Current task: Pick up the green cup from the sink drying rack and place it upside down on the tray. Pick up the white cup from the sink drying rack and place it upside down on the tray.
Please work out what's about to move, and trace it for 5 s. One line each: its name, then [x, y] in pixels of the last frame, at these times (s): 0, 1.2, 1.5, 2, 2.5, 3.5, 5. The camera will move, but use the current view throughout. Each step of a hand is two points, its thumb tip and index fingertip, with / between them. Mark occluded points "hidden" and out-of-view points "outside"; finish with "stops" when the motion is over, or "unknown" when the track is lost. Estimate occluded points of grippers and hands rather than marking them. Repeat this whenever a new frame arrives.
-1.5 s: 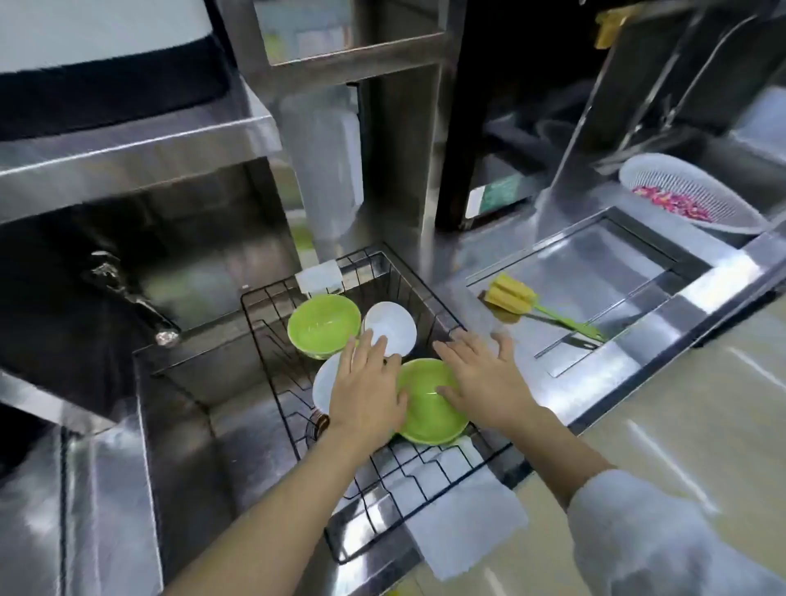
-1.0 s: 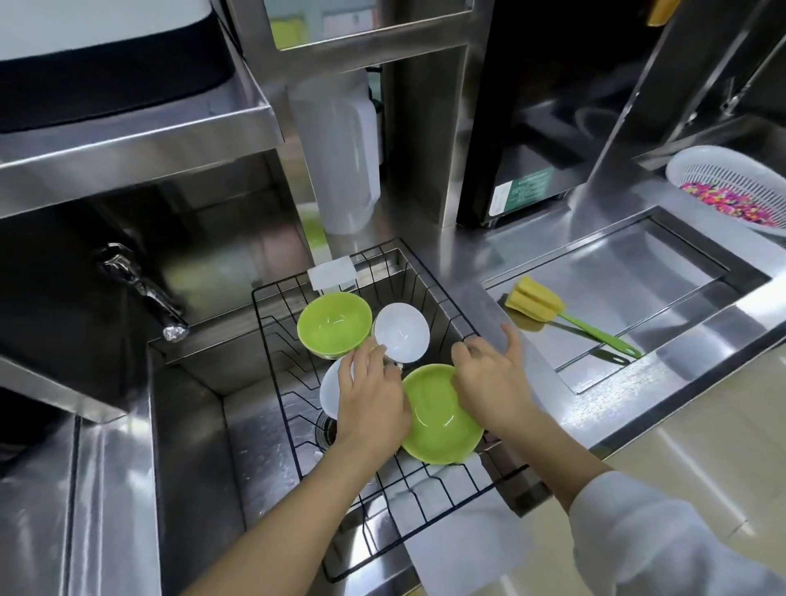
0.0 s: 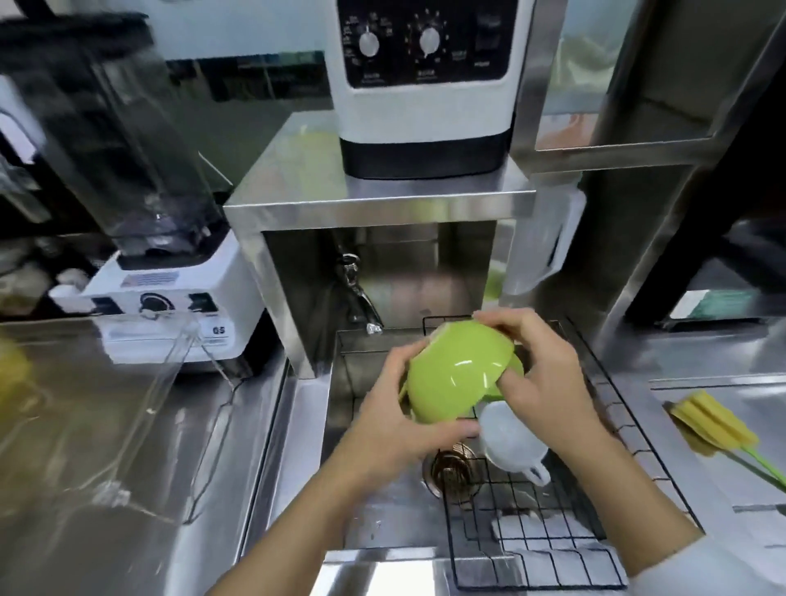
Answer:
green ceramic cup: [459, 370] [4, 370] [8, 370] [24, 368] stops
large white cup: [512, 437] [512, 437] [512, 437] [512, 437] [512, 437] [488, 409] [65, 438]
left hand: [481, 432]/[444, 346] outside outside outside/[8, 294] [413, 356]/[421, 327] [521, 371]/[474, 384] [31, 413]/[43, 404]
right hand: [486, 358]/[471, 315] outside outside/[8, 347] outside/[31, 303] [416, 346]/[442, 306] [498, 397]/[505, 383] [6, 501]/[10, 398]

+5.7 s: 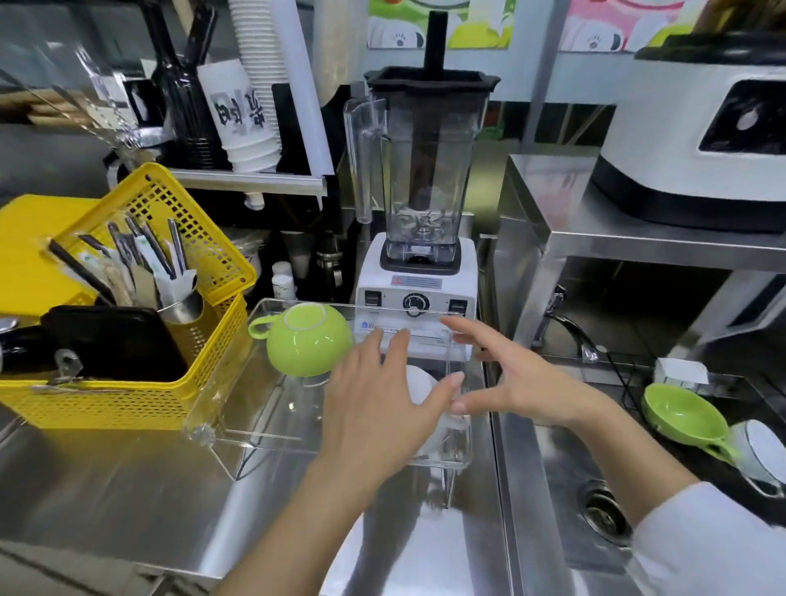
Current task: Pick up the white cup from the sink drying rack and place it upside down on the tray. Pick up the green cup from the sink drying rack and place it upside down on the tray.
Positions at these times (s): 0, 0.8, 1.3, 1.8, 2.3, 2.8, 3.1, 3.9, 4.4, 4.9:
green ceramic cup: [684, 415] [683, 409] [656, 423] [667, 387] [616, 338] [387, 334] [293, 375] [273, 388] [274, 394] [312, 338]
left hand: [460, 377]/[410, 322] [727, 381]/[678, 374] [680, 379]/[679, 417] [718, 332]/[724, 375] [631, 292]/[652, 298] [350, 277]/[372, 264] [262, 299]/[281, 328] [249, 340]/[251, 345] [244, 346]/[246, 351] [285, 292]/[280, 289]
right hand: [442, 407]/[435, 316] [704, 414]/[720, 374] [688, 397]/[703, 408] [748, 388]/[726, 366] [653, 390]/[677, 291] [392, 419]/[408, 272] [279, 441]/[276, 320] [251, 427]/[248, 351] [256, 434]/[250, 347] [309, 383]/[296, 286]

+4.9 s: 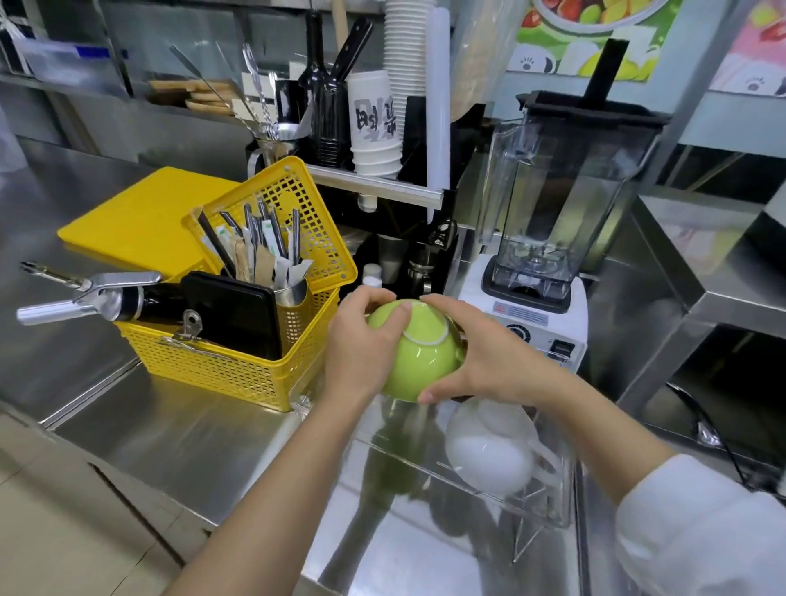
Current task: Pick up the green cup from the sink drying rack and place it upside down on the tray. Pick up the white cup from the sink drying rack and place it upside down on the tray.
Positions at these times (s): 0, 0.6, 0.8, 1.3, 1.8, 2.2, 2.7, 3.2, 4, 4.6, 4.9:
green ceramic cup: [415, 350] [520, 358] [520, 364] [508, 370] stops
small white cup with gold handle: outside outside outside outside outside outside outside outside outside [669, 346] [443, 348]
left hand: [408, 301]/[401, 297] [545, 325]/[521, 312] [538, 329]/[515, 318] [512, 331]/[497, 333] [531, 320]/[506, 306] [675, 350]/[639, 309] outside outside outside [671, 292]/[667, 293] [450, 313]/[427, 299]
right hand: [417, 399]/[416, 297] [523, 400]/[530, 315] [523, 407]/[527, 319] [515, 408]/[512, 324] [520, 397]/[522, 309] [647, 405]/[662, 326] outside outside outside [613, 402]/[678, 291] [410, 395]/[442, 301]

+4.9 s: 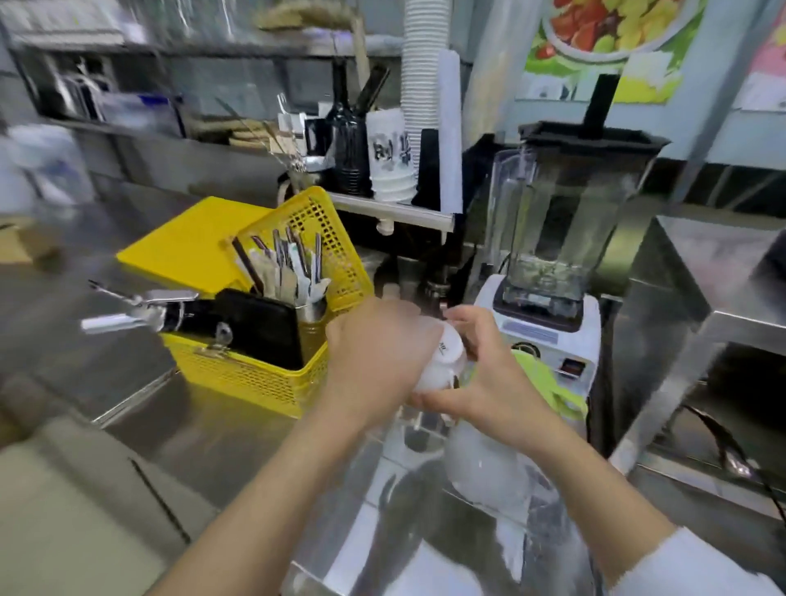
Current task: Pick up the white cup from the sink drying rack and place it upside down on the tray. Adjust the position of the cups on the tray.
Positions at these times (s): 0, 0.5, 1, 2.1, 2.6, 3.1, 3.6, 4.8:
large white cup: [486, 465] [486, 465] [486, 465] [486, 465] [484, 456] [478, 454] [483, 455] [455, 446]
green ceramic cup: [531, 385] [531, 385] [531, 385] [531, 385] [531, 385] [504, 387] stops
small white cup with gold handle: [434, 358] [366, 391] [365, 400] [385, 399] stops
left hand: [439, 326]/[426, 314] [373, 364]/[368, 368] [370, 370]/[365, 365] [467, 457]/[462, 376] [494, 479]/[492, 405] [485, 389]/[482, 342] [493, 490]/[511, 420] [497, 380]/[496, 342]
right hand: [405, 401]/[437, 316] [367, 424]/[369, 357] [368, 435]/[370, 366] [516, 476]/[516, 426] [527, 475]/[507, 423] [552, 416]/[557, 389] [551, 415]/[545, 393] [559, 400]/[551, 385]

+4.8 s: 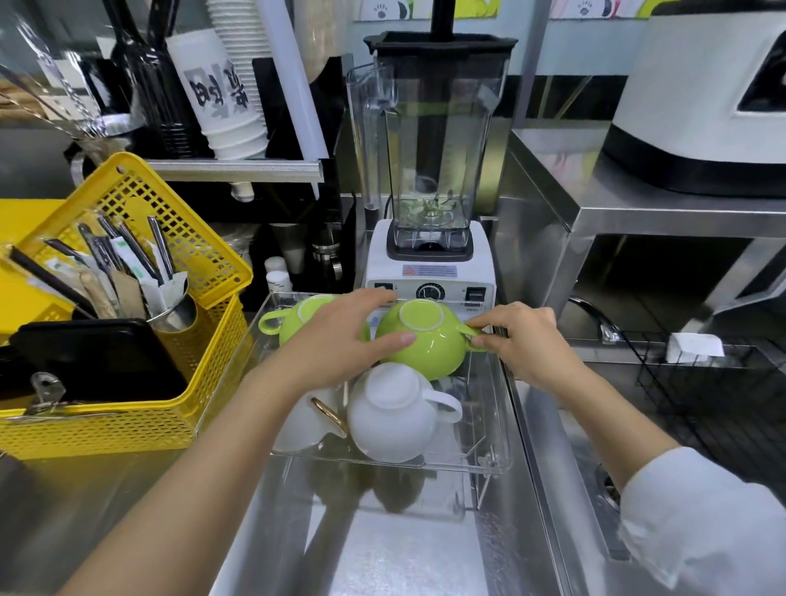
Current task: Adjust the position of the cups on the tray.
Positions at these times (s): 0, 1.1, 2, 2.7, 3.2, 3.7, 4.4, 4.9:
green ceramic cup: [314, 322] [314, 322] [316, 334] [334, 313] [249, 221] [283, 236] [296, 291] [307, 321]
green ceramic cup: [421, 338] [406, 344] stops
small white cup with gold handle: [302, 417] [289, 409] [268, 402] stops
left hand: [414, 333]/[403, 292] [307, 448]/[314, 351] [285, 329]/[264, 275] [338, 359]/[331, 270] [218, 165]/[238, 195] [251, 225]/[256, 223] [283, 237]/[299, 262] [330, 306]/[293, 316]
right hand: [474, 331]/[464, 318] [321, 425]/[334, 392] [342, 330]/[348, 305] [336, 349]/[332, 281] [278, 294]/[275, 222] [318, 283]/[299, 262] [329, 304]/[349, 292] [341, 328]/[364, 320]

